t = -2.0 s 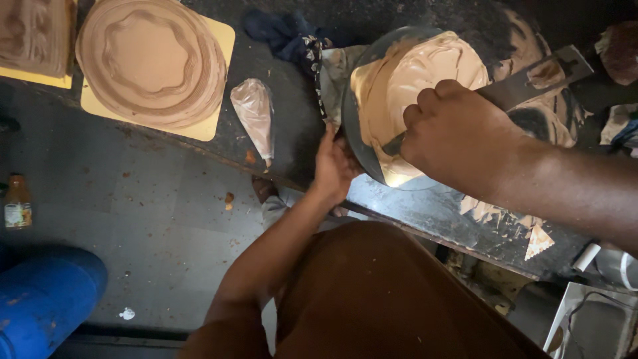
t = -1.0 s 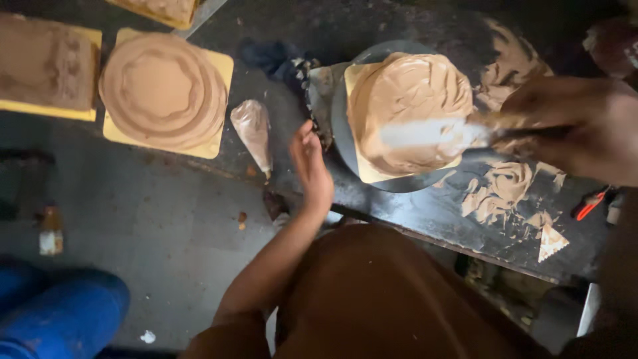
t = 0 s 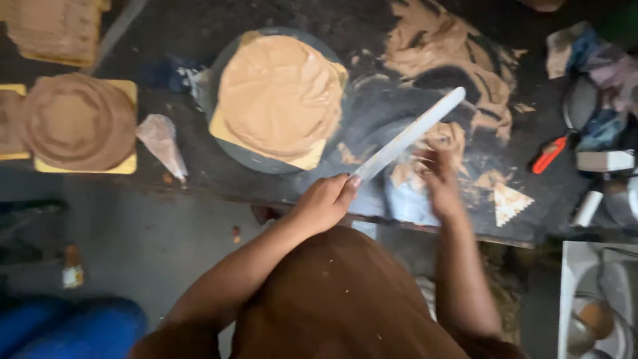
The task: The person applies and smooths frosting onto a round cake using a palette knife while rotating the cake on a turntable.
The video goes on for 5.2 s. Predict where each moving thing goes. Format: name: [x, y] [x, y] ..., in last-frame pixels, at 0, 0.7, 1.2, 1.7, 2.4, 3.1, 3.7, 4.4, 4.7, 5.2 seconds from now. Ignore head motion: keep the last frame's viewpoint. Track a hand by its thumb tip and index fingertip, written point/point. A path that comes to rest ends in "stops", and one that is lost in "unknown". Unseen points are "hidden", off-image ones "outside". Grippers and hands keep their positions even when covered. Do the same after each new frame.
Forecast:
long steel palette knife: [397, 146] [384, 142] [368, 137] [361, 153] [379, 133] [365, 139] [362, 156] [362, 162] [362, 171] [412, 187]
left hand: [357, 186]/[352, 197] [232, 156]/[238, 156] [207, 120]/[219, 125] [210, 126]/[221, 131] [215, 134]/[223, 120] [231, 152]/[229, 130] [211, 151]/[228, 146] [205, 161]/[245, 174] [212, 161]/[252, 172] [199, 155]/[242, 161]
right hand: [423, 174]/[428, 146] [381, 146]/[380, 121] [363, 137]/[365, 123] [361, 162]/[365, 134] [377, 138]/[379, 127] [361, 142]/[363, 133] [360, 165]/[360, 153] [361, 173]/[364, 156] [363, 182]/[365, 158] [405, 216]/[406, 207]

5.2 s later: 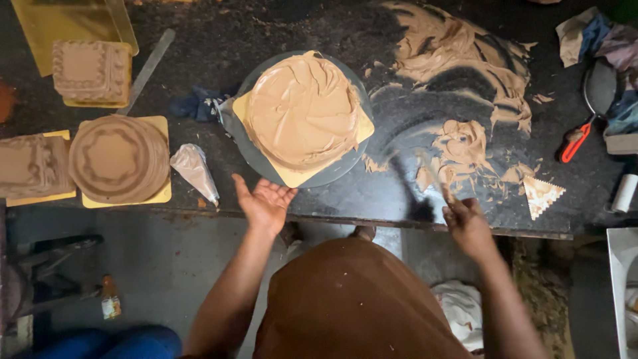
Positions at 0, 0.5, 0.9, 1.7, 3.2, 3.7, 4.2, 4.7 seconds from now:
long steel palette knife: [442, 187] [413, 164] [387, 152] [386, 171] [428, 179] [402, 152] [381, 156] [383, 164]
left hand: [233, 177]/[272, 179] [207, 134]/[244, 124] [209, 133]/[245, 127] [228, 171]/[262, 173] [232, 174]/[277, 168] [208, 136]/[247, 127] [213, 145]/[246, 143] [253, 180]/[300, 181]
right hand: [438, 217]/[437, 208] [418, 181]/[416, 176] [394, 164]/[390, 156] [392, 184]/[391, 169] [430, 204]/[434, 191] [407, 171]/[403, 167] [386, 166]/[383, 160] [391, 184]/[388, 169]

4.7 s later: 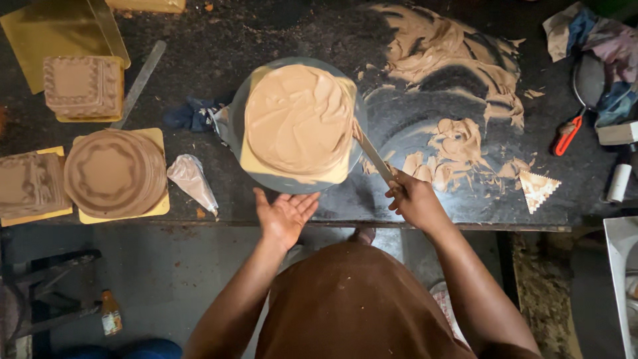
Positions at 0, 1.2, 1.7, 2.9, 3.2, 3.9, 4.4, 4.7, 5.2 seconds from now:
long steel palette knife: [383, 168] outside outside outside outside outside outside outside outside
left hand: [254, 188]/[300, 188] outside outside outside outside outside outside outside outside
right hand: [392, 187]/[388, 172] outside outside outside outside outside outside outside outside

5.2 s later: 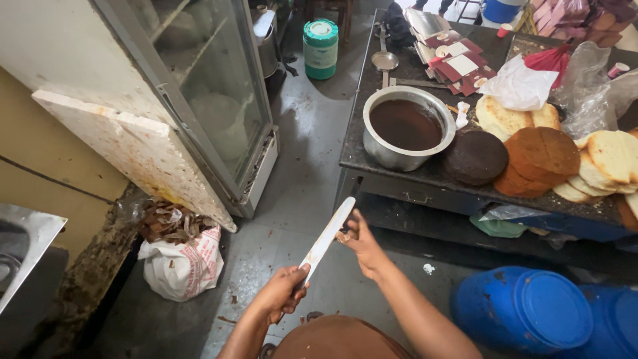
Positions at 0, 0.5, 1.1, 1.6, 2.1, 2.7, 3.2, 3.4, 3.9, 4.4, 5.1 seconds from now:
long steel palette knife: [323, 245] [339, 237] [326, 258] [326, 266] [326, 258] outside outside outside outside outside outside
left hand: [307, 265]/[304, 282] [322, 263]/[319, 280] [298, 278]/[284, 290] [304, 286]/[300, 302] [307, 278]/[304, 294] outside outside outside outside outside outside
right hand: [338, 236]/[354, 210] [342, 251]/[341, 249] [422, 191]/[418, 188] [392, 225]/[390, 224] [378, 216]/[371, 204] [67, 339]/outside outside outside outside outside outside

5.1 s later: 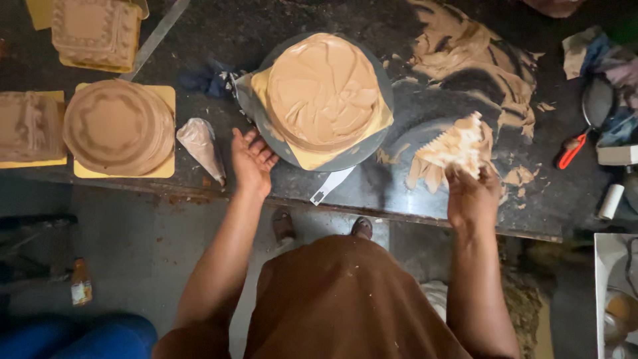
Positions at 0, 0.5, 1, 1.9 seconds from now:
triangular serrated icing comb: [458, 147] [428, 113] [398, 119] [384, 131]
left hand: [234, 133]/[261, 128] [232, 130]/[248, 128] [257, 153]/[283, 159] [261, 164]/[296, 161]
right hand: [460, 168]/[474, 159] [440, 133]/[437, 131] [408, 143]/[403, 134] [389, 162]/[385, 147]

